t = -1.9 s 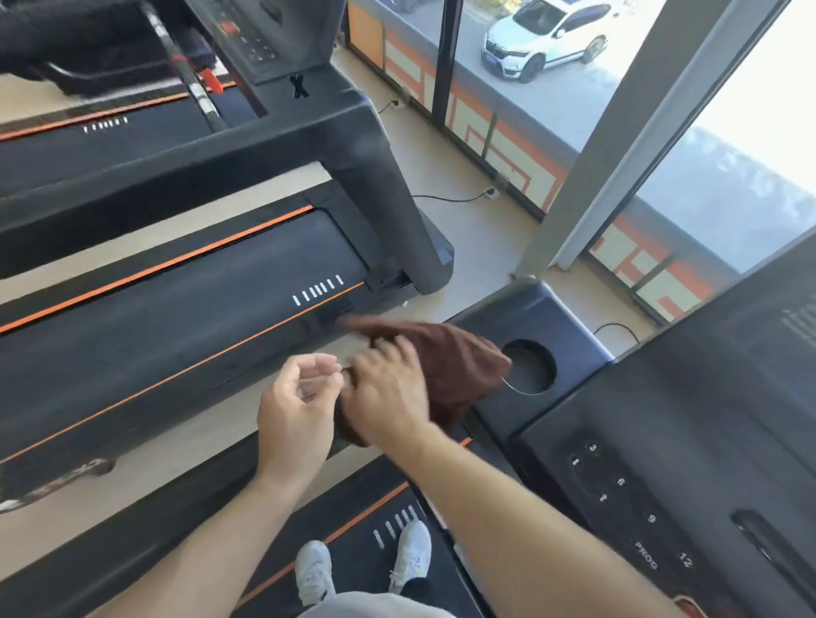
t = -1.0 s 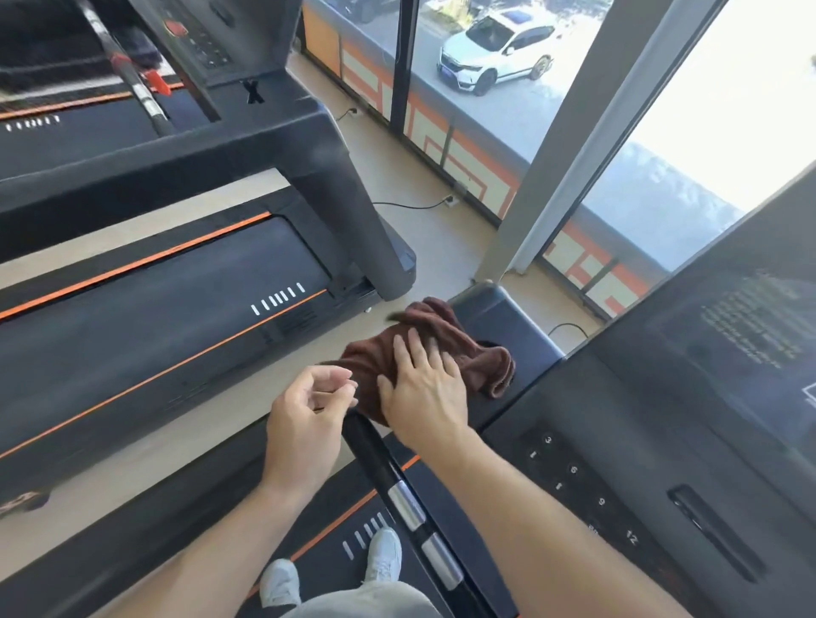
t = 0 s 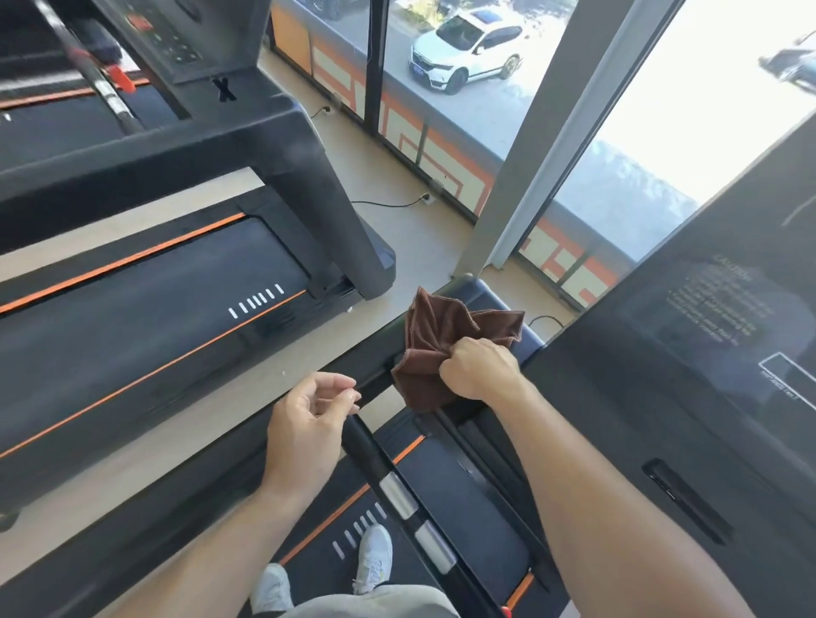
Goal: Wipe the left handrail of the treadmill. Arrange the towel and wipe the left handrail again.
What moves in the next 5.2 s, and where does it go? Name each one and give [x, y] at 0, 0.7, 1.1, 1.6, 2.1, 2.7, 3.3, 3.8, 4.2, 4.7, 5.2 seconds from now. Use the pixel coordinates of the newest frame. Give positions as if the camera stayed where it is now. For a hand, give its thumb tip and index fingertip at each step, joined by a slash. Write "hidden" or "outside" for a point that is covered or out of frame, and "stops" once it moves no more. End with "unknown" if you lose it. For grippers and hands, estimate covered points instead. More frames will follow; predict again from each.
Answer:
brown towel: [444, 342] [440, 362] [339, 360] [445, 304] [428, 334] outside outside outside outside outside outside
left hand: [348, 394]/[355, 390] [346, 406]/[354, 402] [308, 398]/[314, 392] [294, 423]/[302, 418] [269, 468]/[277, 461] outside outside outside outside outside outside
right hand: [453, 360]/[455, 372] [460, 338]/[443, 340] [314, 402]/[294, 382] [464, 287]/[466, 275] [443, 338]/[439, 328] outside outside/[77, 497] outside outside outside [38, 472]/[34, 478]

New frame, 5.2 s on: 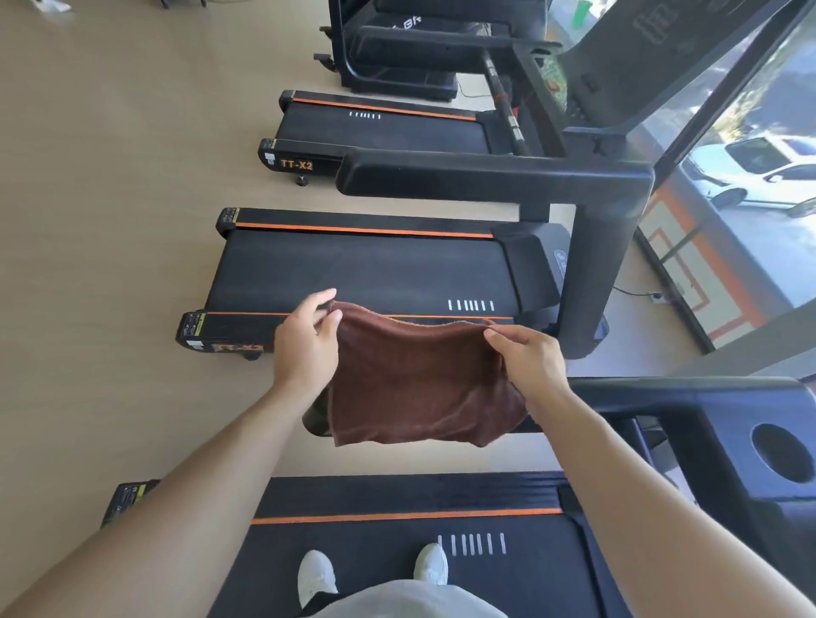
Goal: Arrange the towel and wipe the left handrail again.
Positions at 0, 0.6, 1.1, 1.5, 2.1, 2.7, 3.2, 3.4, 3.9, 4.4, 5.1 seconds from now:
brown towel: [421, 378] [416, 429] [420, 414] [415, 437] [308, 409] [312, 262] [389, 406] [379, 404] [366, 405] [525, 402] [732, 386]
left hand: [334, 310]/[332, 291] [355, 414]/[339, 437] [365, 419]/[357, 442] [370, 440]/[373, 456] [217, 406]/[190, 387] [203, 275]/[201, 272] [322, 456]/[316, 448] [287, 426]/[290, 425] [299, 392]/[301, 386] [491, 369]/[492, 358] [482, 371]/[482, 358]
right hand: [491, 326]/[486, 327] [495, 405]/[513, 409] [471, 430]/[474, 442] [461, 452]/[472, 447] [327, 358]/[355, 316] [416, 241]/[386, 229] [439, 406]/[439, 402] [361, 376]/[389, 375] [335, 437]/[326, 388] [528, 384]/[536, 376] [701, 361]/[692, 380]

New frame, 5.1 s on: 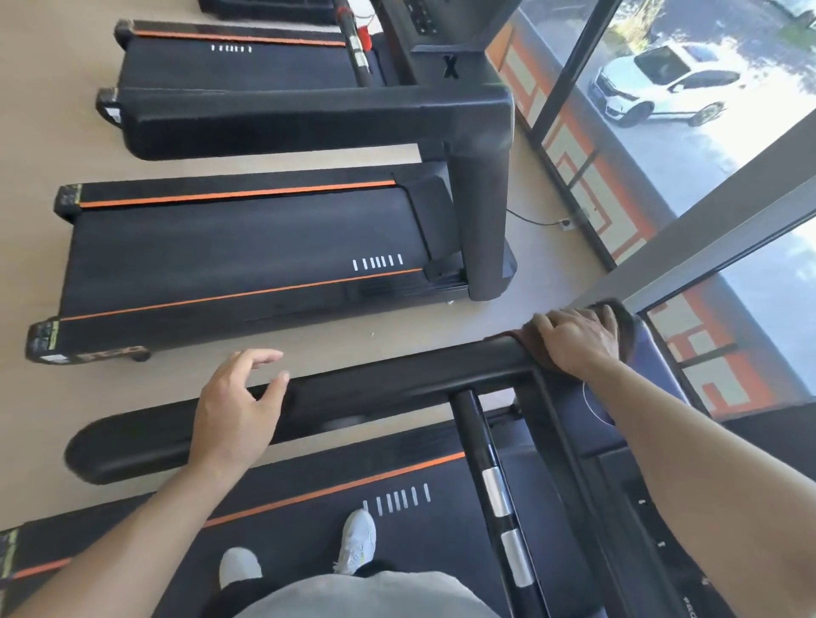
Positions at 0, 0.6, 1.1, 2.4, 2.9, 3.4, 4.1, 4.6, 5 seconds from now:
brown towel: [574, 334] [213, 410] [152, 438] [597, 355] [596, 363] [595, 371] [499, 418] [481, 406] [462, 432]
left hand: [280, 376]/[281, 361] [40, 523]/[10, 490] [47, 522]/[9, 485] [423, 407]/[425, 384] [392, 425]/[396, 405] [348, 448]/[351, 437] [365, 470]/[367, 463] [385, 472]/[388, 467] [396, 454]/[400, 451]
right hand: [542, 312]/[541, 331] [187, 443]/[180, 405] [191, 476]/[110, 477] [579, 401]/[603, 370] [585, 393]/[590, 401] [585, 395]/[587, 406] [458, 395]/[462, 426] [455, 431]/[478, 423] [481, 402]/[489, 423]

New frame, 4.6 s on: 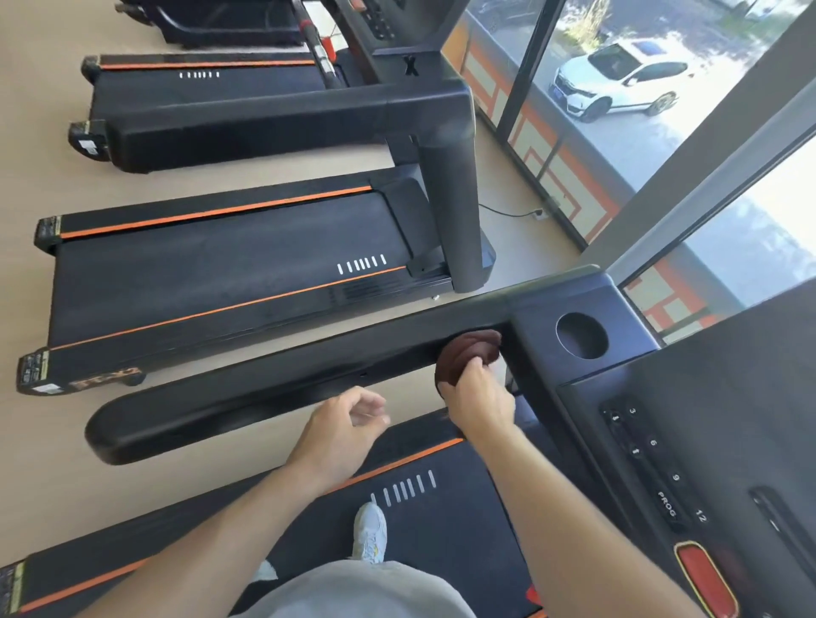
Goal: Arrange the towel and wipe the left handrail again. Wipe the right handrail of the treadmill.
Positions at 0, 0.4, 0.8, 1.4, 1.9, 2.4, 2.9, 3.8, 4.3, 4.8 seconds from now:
brown towel: [467, 358] [452, 383] [426, 338] [81, 463] outside outside outside outside [15, 75] [118, 47]
left hand: [385, 415]/[387, 410] [392, 395]/[395, 392] [402, 394]/[395, 355] outside outside outside outside outside outside outside
right hand: [446, 383]/[466, 375] [465, 351]/[476, 374] [419, 318]/[406, 323] [61, 408]/[111, 430] outside outside outside outside [30, 38]/[30, 37] [129, 50]/[127, 41]

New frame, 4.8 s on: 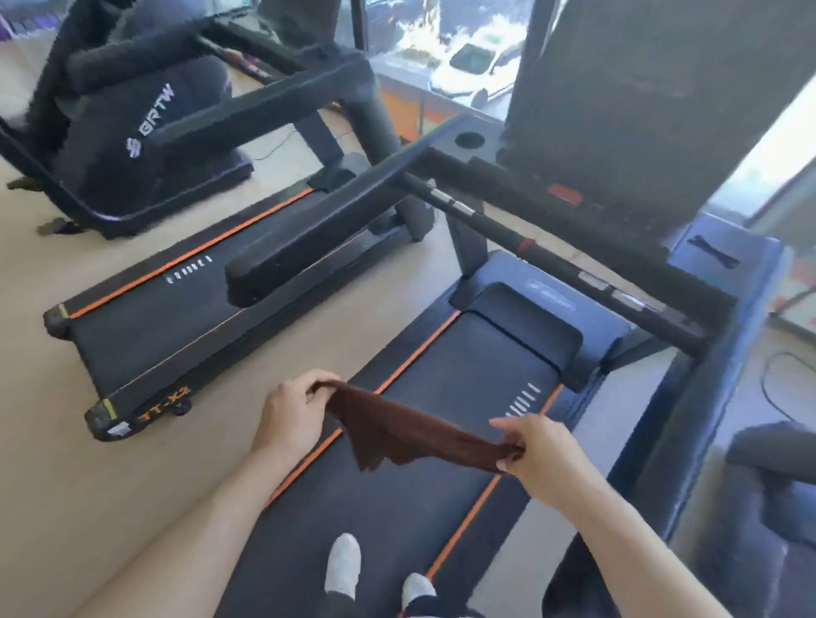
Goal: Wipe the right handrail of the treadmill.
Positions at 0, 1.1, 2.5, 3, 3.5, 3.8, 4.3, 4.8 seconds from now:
brown towel: [411, 431] [601, 572] [663, 473] [598, 559] [602, 541] [642, 446] [693, 368] [650, 503]
left hand: [328, 388]/[344, 385] [580, 449]/[587, 425] [567, 382]/[576, 385] [548, 543]/[583, 541] [554, 479]/[577, 481] [607, 396]/[618, 399] [602, 342]/[611, 344] [561, 384]/[569, 387]
right hand: [501, 459]/[483, 443] [671, 561]/[746, 571] [715, 443]/[675, 466] [605, 572]/[621, 588] [569, 540]/[616, 503] [640, 422]/[689, 394] [705, 330]/[723, 311] [717, 469]/[676, 485]

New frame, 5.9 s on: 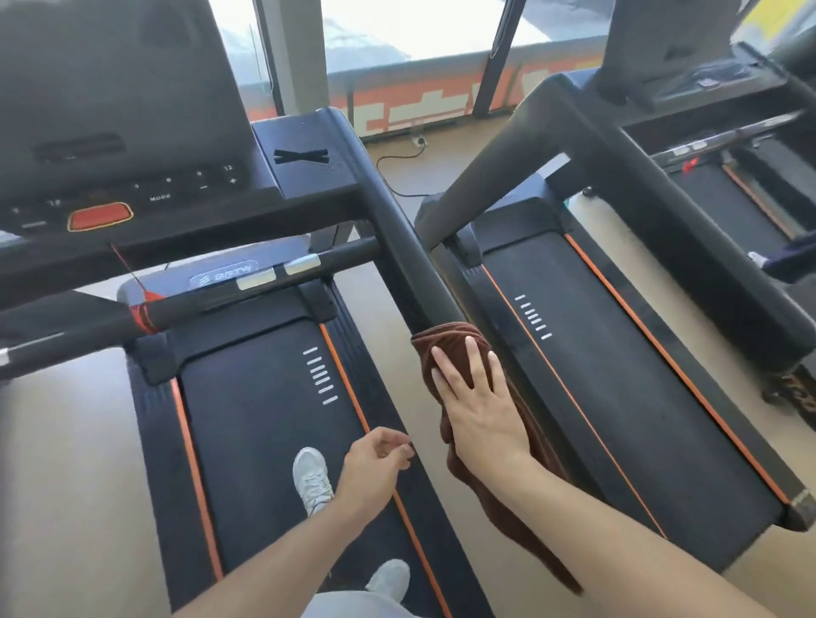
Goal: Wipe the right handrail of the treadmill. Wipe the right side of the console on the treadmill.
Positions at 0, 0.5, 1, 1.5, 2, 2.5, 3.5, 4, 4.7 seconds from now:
brown towel: [487, 433] [425, 301] [476, 369] [523, 485] [509, 505] [348, 388] [351, 214] [322, 153] [354, 183]
left hand: [404, 451]/[411, 446] [333, 368]/[340, 361] [368, 352]/[374, 348] [507, 442]/[482, 437] [469, 478]/[470, 497] [321, 360]/[309, 372] [285, 196]/[282, 187] [283, 177]/[283, 159] [292, 187]/[290, 170]
right hand: [445, 415]/[435, 356] [388, 246]/[390, 208] [461, 310]/[456, 318] [526, 452]/[527, 438] [522, 503]/[535, 505] [385, 352]/[389, 351] [352, 192]/[385, 171] [281, 141]/[284, 117] [354, 142]/[363, 158]

